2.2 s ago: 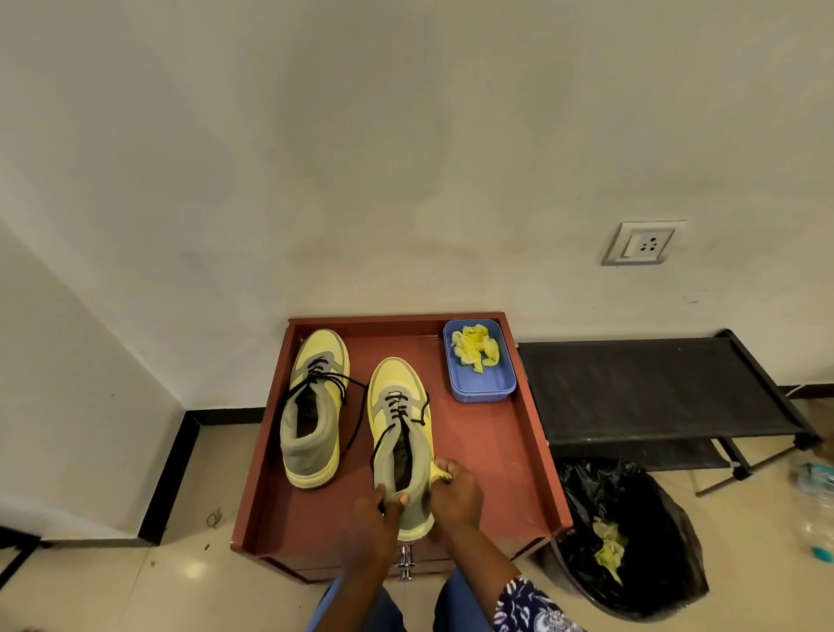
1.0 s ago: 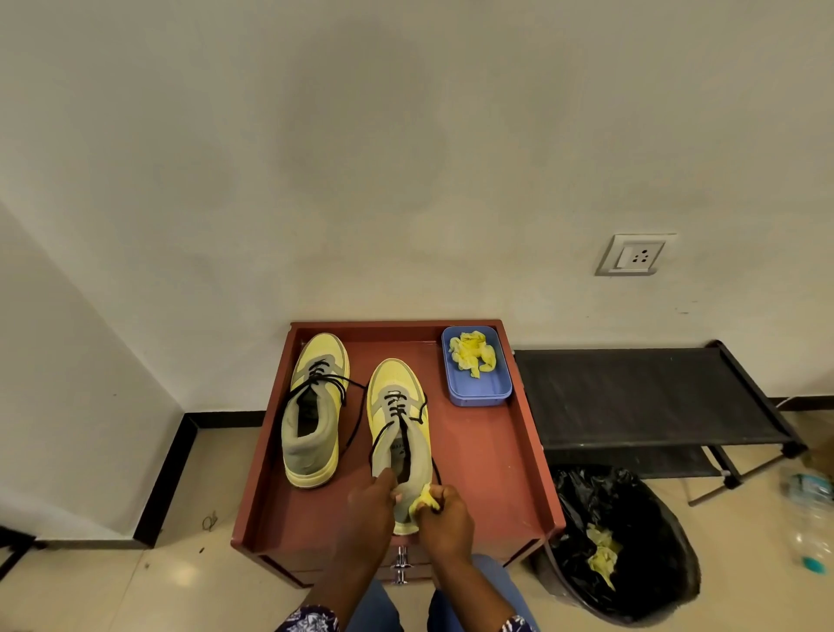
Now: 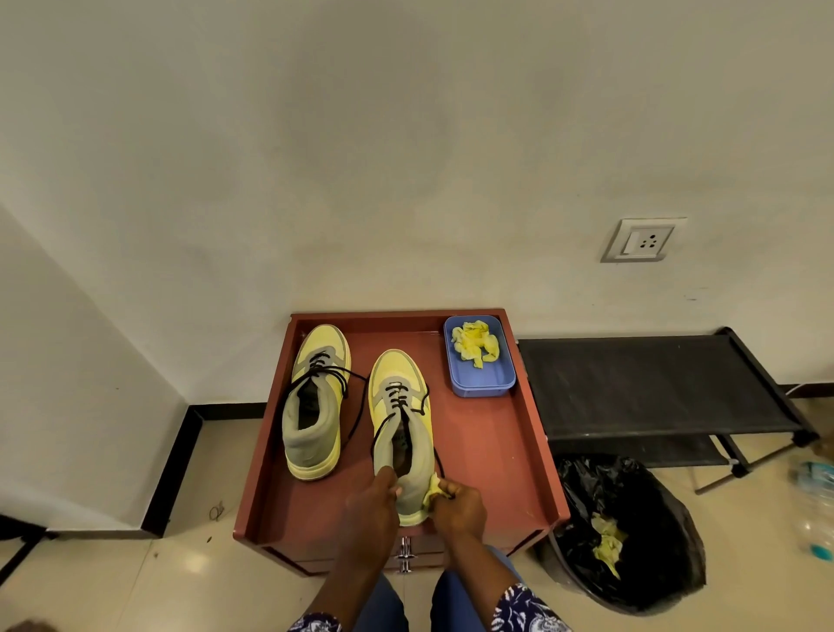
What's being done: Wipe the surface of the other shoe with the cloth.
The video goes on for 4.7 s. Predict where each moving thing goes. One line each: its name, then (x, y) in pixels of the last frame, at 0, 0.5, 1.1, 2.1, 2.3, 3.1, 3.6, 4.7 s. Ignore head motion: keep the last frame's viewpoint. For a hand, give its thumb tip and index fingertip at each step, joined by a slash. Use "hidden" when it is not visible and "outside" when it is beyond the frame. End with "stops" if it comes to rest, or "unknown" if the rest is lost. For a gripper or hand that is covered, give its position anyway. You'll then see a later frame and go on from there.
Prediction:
yellow wiping cloth: (434, 490) (426, 507) (434, 456) (426, 498) (426, 495) (412, 484) (423, 450) (426, 488)
left hand: (392, 483)/(393, 492) (393, 482)/(397, 479) (396, 486)/(398, 481) (407, 491)/(396, 473) (403, 489)/(402, 471) (368, 496)/(375, 491) (373, 499)/(374, 491) (409, 479)/(411, 478)
right hand: (432, 499)/(429, 483) (421, 509)/(417, 505) (436, 464)/(429, 445) (417, 498)/(415, 496) (419, 496)/(417, 491) (406, 491)/(400, 475) (422, 465)/(423, 446) (422, 501)/(411, 495)

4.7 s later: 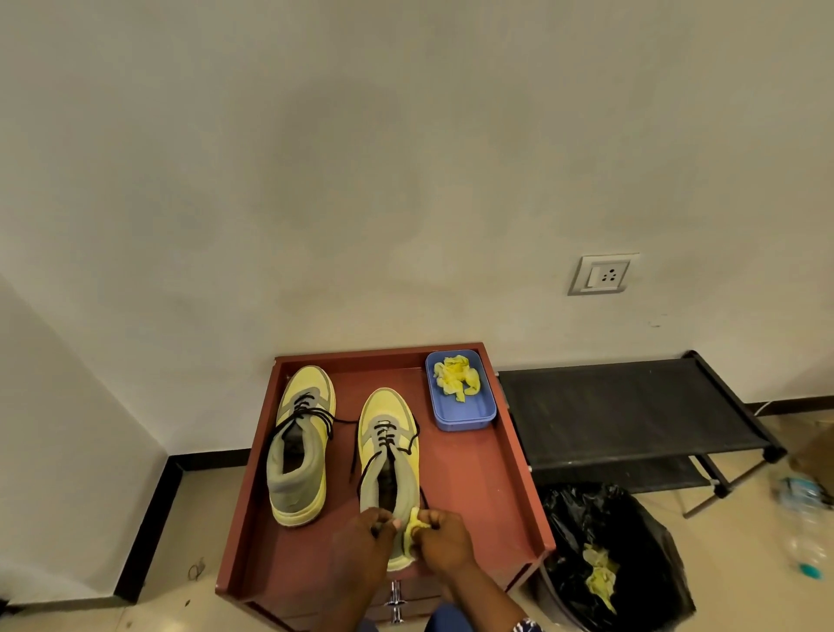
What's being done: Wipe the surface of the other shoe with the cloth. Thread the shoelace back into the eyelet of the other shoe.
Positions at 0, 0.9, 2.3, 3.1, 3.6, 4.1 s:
yellow and grey sneaker: (388, 469) (391, 480) (391, 480) (388, 474) (390, 477) (393, 491)
yellow wiping cloth: (413, 526) (519, 529) (610, 598) stops
left hand: (395, 517)/(397, 517) (512, 529)/(528, 521) (372, 466)/(371, 468) (382, 453)/(371, 465) (385, 460)/(373, 464) (374, 455)/(377, 458)
right hand: (410, 541)/(398, 535) (531, 538)/(518, 524) (454, 488)/(446, 489) (398, 460)/(413, 451) (405, 441)/(423, 450) (416, 417)/(403, 429)

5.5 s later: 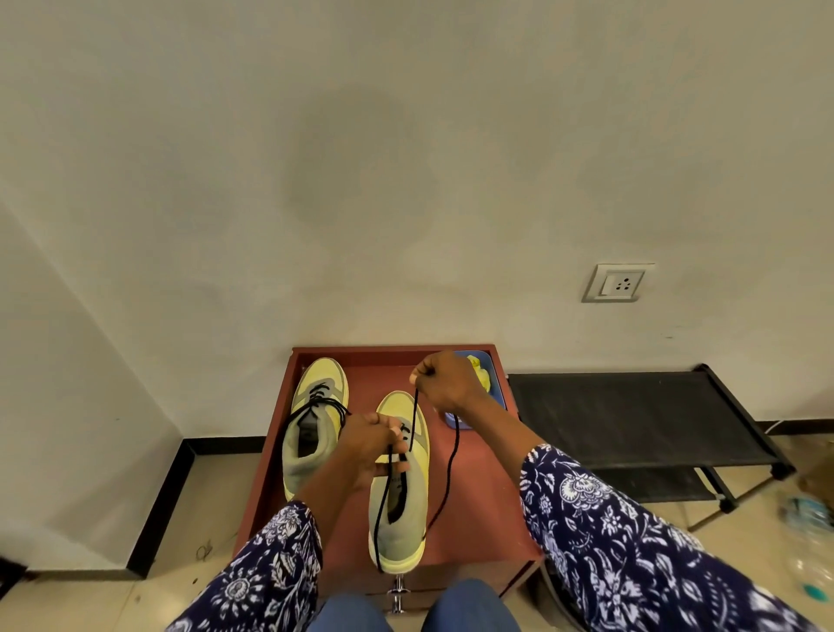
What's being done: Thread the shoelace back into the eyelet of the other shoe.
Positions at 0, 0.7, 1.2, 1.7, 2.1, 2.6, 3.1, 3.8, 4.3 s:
black shoelace: (409, 434) (409, 441) (409, 439) (404, 417) (404, 384) (404, 360) (407, 343) (405, 347) (411, 355)
left hand: (396, 438)/(403, 432) (400, 426)/(407, 416) (400, 401)/(397, 406) (399, 343)/(402, 350) (395, 260)/(397, 263) (394, 190)/(386, 178) (402, 174)/(395, 171) (402, 167)/(401, 169) (403, 174)/(405, 179)
right hand: (420, 375)/(419, 384) (427, 378)/(421, 385) (428, 375)/(421, 385) (418, 338)/(411, 347) (410, 257)/(403, 259) (406, 181)/(401, 166) (414, 167)/(412, 167) (405, 161)/(403, 166) (411, 168)/(405, 166)

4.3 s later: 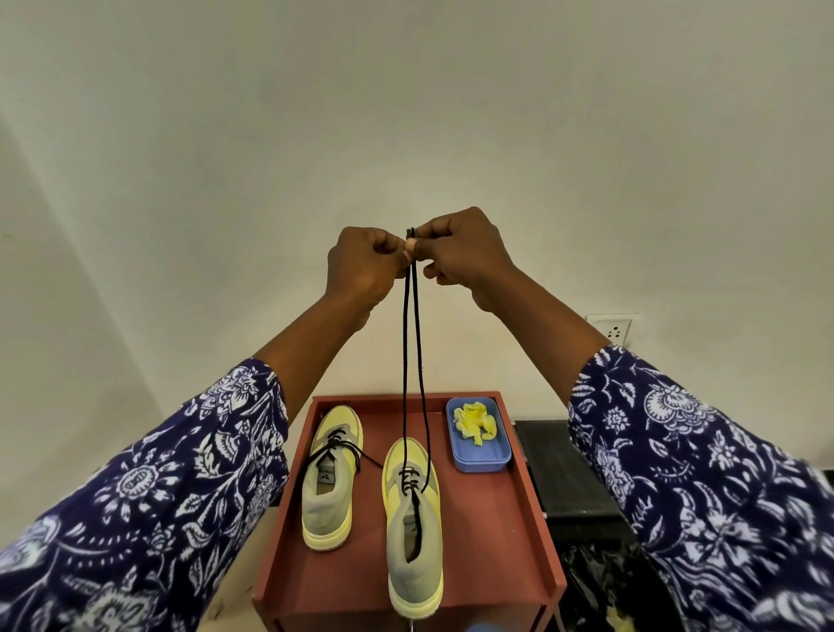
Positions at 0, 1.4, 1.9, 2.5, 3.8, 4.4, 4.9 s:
black shoelace: (414, 384) (412, 491) (410, 484) (408, 469) (409, 472) stops
left hand: (407, 249)/(408, 252) (379, 503)/(379, 515) (400, 483)/(401, 487) (422, 483)/(424, 492) (409, 486)/(398, 480) (401, 478)/(414, 468) (401, 480)/(405, 478)
right hand: (412, 244)/(408, 243) (452, 495)/(452, 502) (429, 489)/(431, 494) (414, 475)/(403, 468) (413, 488)/(411, 495) (422, 480)/(408, 467) (419, 470)/(414, 468)

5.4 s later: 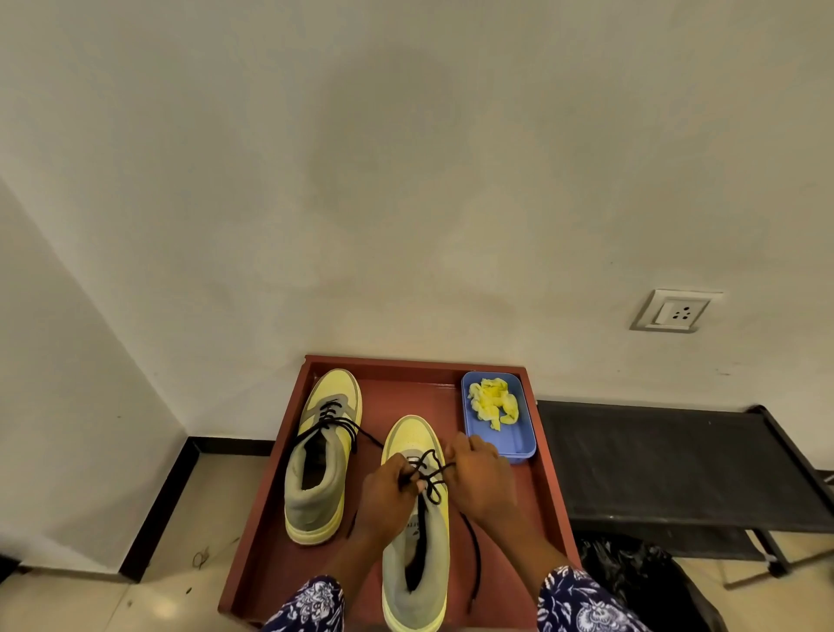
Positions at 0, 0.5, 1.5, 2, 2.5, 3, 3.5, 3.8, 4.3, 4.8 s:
black shoelace: (427, 474) (432, 474) (419, 479) (415, 481) (415, 488) (418, 483) (418, 489) (417, 490) (420, 488) (420, 479)
left hand: (412, 479)/(404, 483) (409, 479)/(400, 486) (408, 488)/(407, 484) (399, 486)/(401, 482) (385, 495)/(375, 487) (405, 501)/(406, 493) (392, 497)/(392, 503) (393, 493)/(392, 502) (407, 488)/(393, 513) (398, 469)/(406, 477)
right hand: (454, 459)/(451, 450) (500, 422)/(494, 421) (443, 498)/(424, 472) (440, 486)/(439, 487) (456, 501)/(452, 500) (435, 486)/(428, 480) (453, 490)/(440, 481) (442, 495)/(441, 491) (442, 487)/(441, 514) (432, 486)/(421, 489)

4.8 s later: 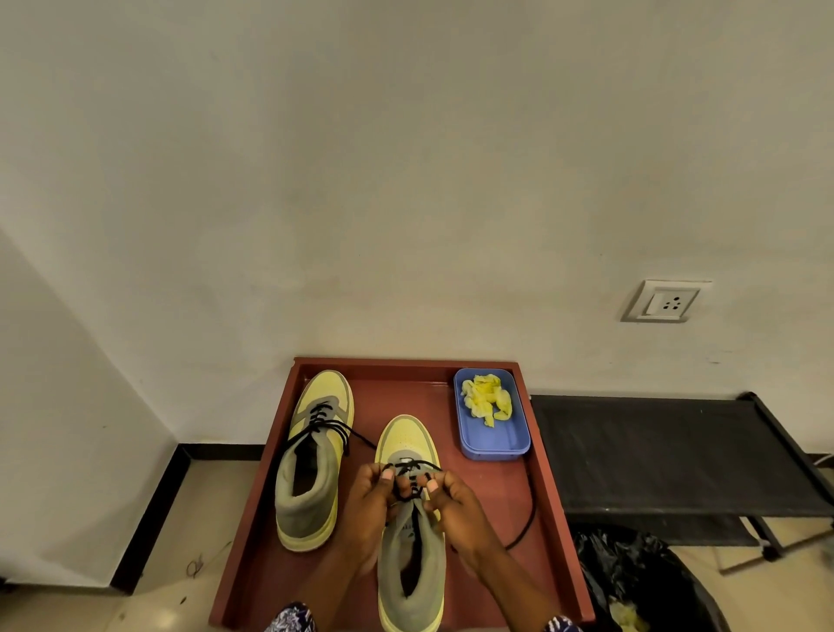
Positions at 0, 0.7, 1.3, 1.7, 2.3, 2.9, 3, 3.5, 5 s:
left hand: (390, 471)/(399, 478) (400, 481)/(400, 479) (414, 470)/(422, 484) (404, 466)/(408, 485) (408, 471)/(412, 490) (413, 487)/(410, 492) (417, 484)/(415, 499) (410, 492)/(408, 499) (386, 492)/(378, 499)
right hand: (426, 486)/(415, 490) (423, 484)/(422, 472) (414, 486)/(409, 476) (415, 485)/(411, 481) (422, 485)/(418, 481) (422, 479)/(418, 475) (421, 478)/(417, 475) (423, 481)/(419, 477) (449, 483)/(446, 483)

